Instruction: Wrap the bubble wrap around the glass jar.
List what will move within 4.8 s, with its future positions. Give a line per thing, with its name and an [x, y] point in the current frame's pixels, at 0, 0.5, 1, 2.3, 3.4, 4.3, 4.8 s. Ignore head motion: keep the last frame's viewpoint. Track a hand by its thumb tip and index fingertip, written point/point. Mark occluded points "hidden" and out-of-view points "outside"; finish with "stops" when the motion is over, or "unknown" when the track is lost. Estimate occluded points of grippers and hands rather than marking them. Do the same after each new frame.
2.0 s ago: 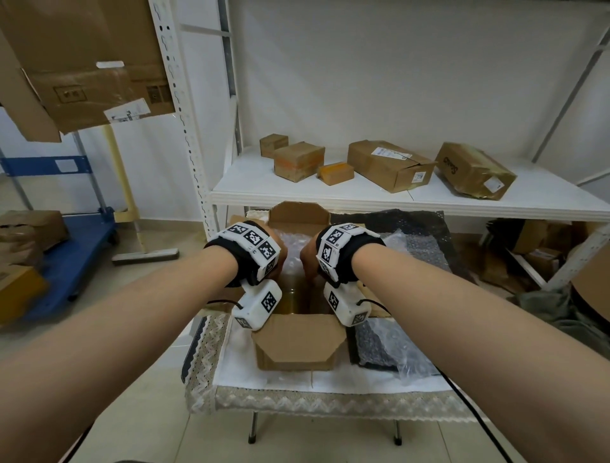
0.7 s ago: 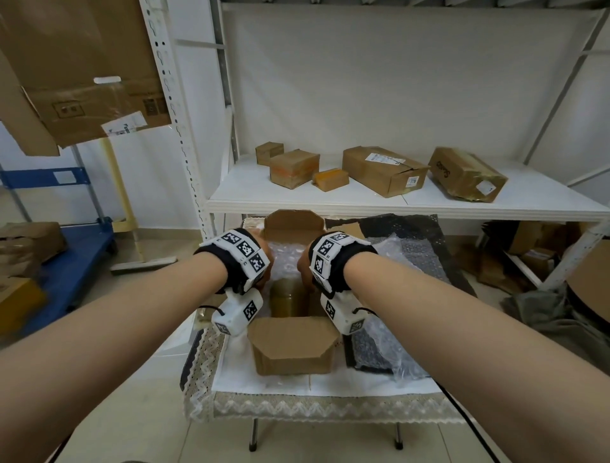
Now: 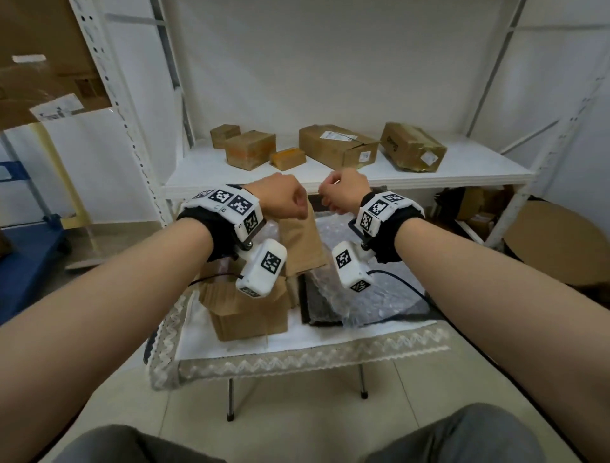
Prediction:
white large-bubble wrap sheet: [367, 291] [367, 291] [358, 255] [393, 240] [344, 203] [335, 195] [329, 186]
left hand: [305, 214]/[304, 216] [375, 264]/[371, 266] [362, 294]/[358, 288] [373, 251]/[376, 237] [278, 175]/[291, 170] [294, 201]/[296, 193] [275, 195]/[279, 182]
right hand: [324, 188]/[321, 194] [386, 263]/[389, 265] [380, 301]/[386, 268] [428, 240]/[427, 248] [411, 187]/[405, 195] [363, 220]/[361, 199] [376, 207]/[364, 197]

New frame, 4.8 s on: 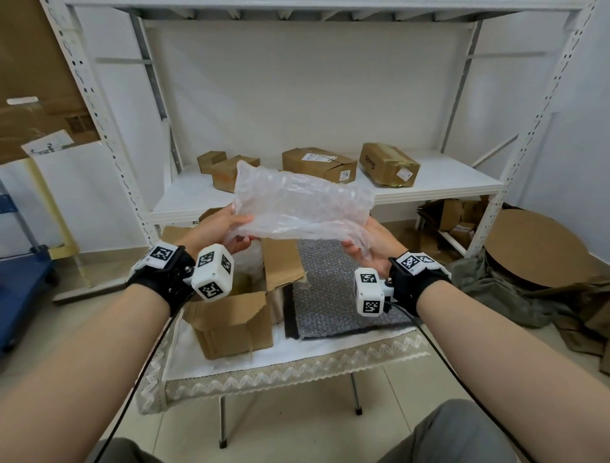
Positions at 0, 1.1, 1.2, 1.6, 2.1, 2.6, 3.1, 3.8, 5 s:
white large-bubble wrap sheet: [302, 205] [299, 223] [297, 219] [269, 212] [262, 224] [262, 223] [248, 219] [226, 235] [228, 282]
left hand: [254, 216]/[257, 203] [263, 203]/[253, 202] [258, 194]/[245, 192] [237, 209]/[218, 188] [222, 203]/[220, 207] [246, 199]/[224, 200] [222, 160]/[259, 191] [208, 219]/[205, 210] [229, 295]/[199, 286]
right hand: [348, 222]/[337, 214] [349, 214]/[323, 222] [357, 196]/[319, 215] [314, 202]/[308, 189] [329, 182]/[297, 209] [291, 223]/[303, 200] [258, 204]/[250, 219] [234, 248]/[236, 223] [243, 292]/[240, 276]

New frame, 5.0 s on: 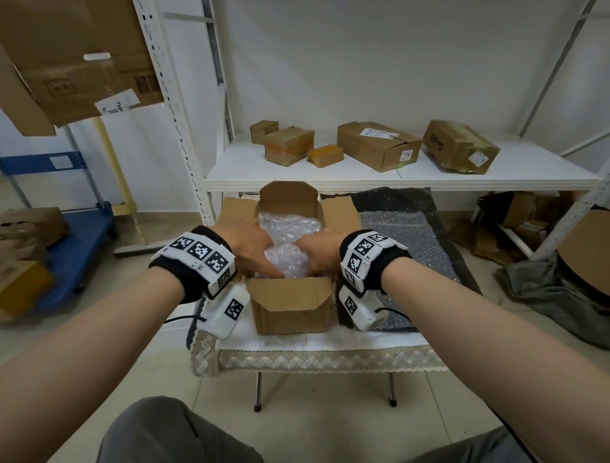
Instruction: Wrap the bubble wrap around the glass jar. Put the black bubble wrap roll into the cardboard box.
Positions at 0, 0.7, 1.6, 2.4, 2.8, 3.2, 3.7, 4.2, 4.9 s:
white large-bubble wrap sheet: [287, 260] [299, 270] hidden hidden hidden hidden hidden hidden hidden
clear small-bubble wrap sheet: [408, 243] [408, 243] [408, 243] [408, 243] [408, 243] [408, 243] [408, 243] [414, 266] [445, 249]
left hand: [289, 274]/[257, 260] [258, 277]/[252, 281] [269, 280]/[262, 281] [265, 277]/[258, 284] [311, 238]/[292, 252] [398, 248]/[383, 248] [423, 308]/[421, 301] [411, 326]/[408, 305] [446, 275]/[438, 261]
right hand: [301, 273]/[297, 255] [309, 256]/[298, 264] [315, 284]/[315, 273] [300, 268]/[305, 274] [324, 214]/[314, 221] [407, 213]/[404, 217] [439, 278]/[445, 284] [452, 286]/[462, 294] [460, 244]/[438, 247]

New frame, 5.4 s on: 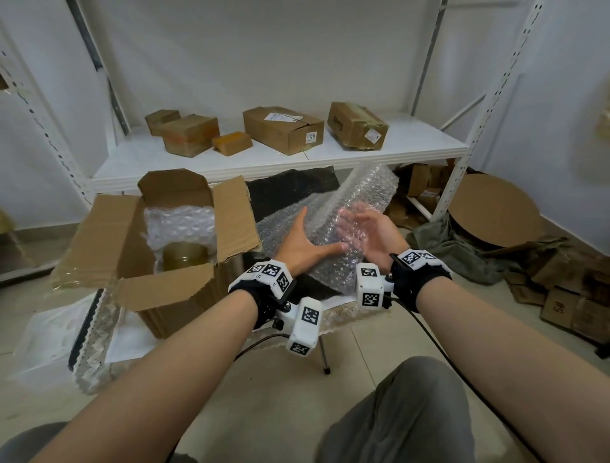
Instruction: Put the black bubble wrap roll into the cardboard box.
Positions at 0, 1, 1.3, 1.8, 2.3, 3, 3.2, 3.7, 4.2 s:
clear small-bubble wrap sheet: [334, 227] [338, 228] [333, 231] [319, 222] [337, 228] [339, 225] [340, 215] [353, 193] [270, 133]
left hand: [348, 246]/[306, 206] [337, 219]/[304, 208] [347, 220]/[330, 218] [321, 221]/[315, 208] [312, 223]/[306, 215] [333, 219]/[315, 200] [339, 220]/[324, 215] [356, 191]/[340, 188] [252, 132]/[252, 128]
right hand: [354, 215]/[350, 205] [344, 210]/[339, 210] [349, 205]/[335, 213] [358, 200]/[367, 214] [361, 227]/[367, 226] [343, 218]/[348, 208] [351, 207]/[350, 203] [357, 189]/[356, 186] [283, 143]/[280, 134]

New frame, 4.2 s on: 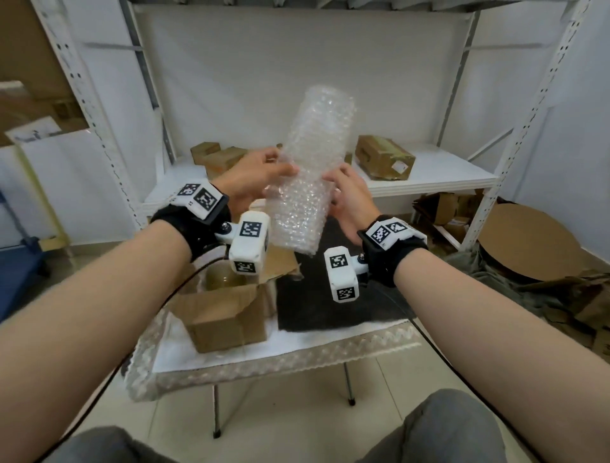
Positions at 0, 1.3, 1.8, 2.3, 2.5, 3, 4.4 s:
clear small-bubble wrap sheet: [311, 170] [222, 237] [223, 243] [218, 248] [213, 248] [222, 249] [241, 244]
left hand: [297, 170]/[297, 166] [194, 219]/[212, 205] [223, 222]/[224, 222] [217, 235]/[222, 215] [212, 234]/[218, 218] [226, 219]/[221, 211] [248, 225]/[239, 244]
right hand: [322, 179]/[320, 171] [242, 222]/[231, 207] [246, 223]/[231, 208] [242, 235]/[230, 211] [248, 236]/[233, 216] [231, 223]/[231, 214] [237, 197]/[240, 202]

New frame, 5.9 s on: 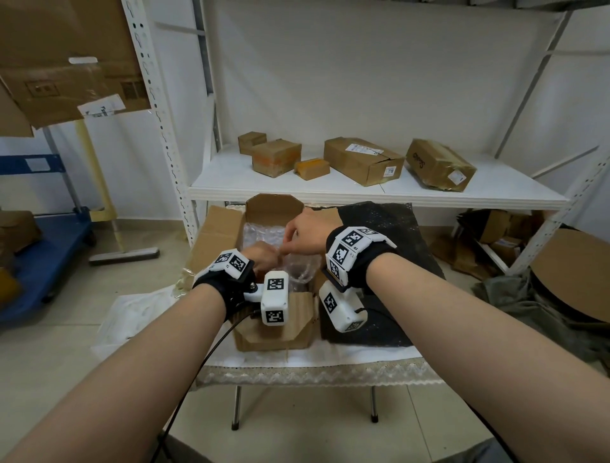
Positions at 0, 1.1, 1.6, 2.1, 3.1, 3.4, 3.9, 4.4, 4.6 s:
left hand: [277, 262]/[279, 266] [286, 279]/[286, 274] [283, 262]/[288, 245] [268, 280]/[273, 273] [286, 280]/[287, 268] [282, 271]/[290, 267] [315, 222]/[315, 223] [411, 278]/[405, 273] [406, 318]/[406, 304]
right hand: [280, 249]/[288, 249] [283, 280]/[296, 271] [294, 271]/[290, 261] [296, 275]/[294, 271] [304, 292]/[301, 281] [303, 289]/[303, 278] [341, 228]/[330, 233] [422, 286]/[426, 282] [430, 311]/[436, 304]

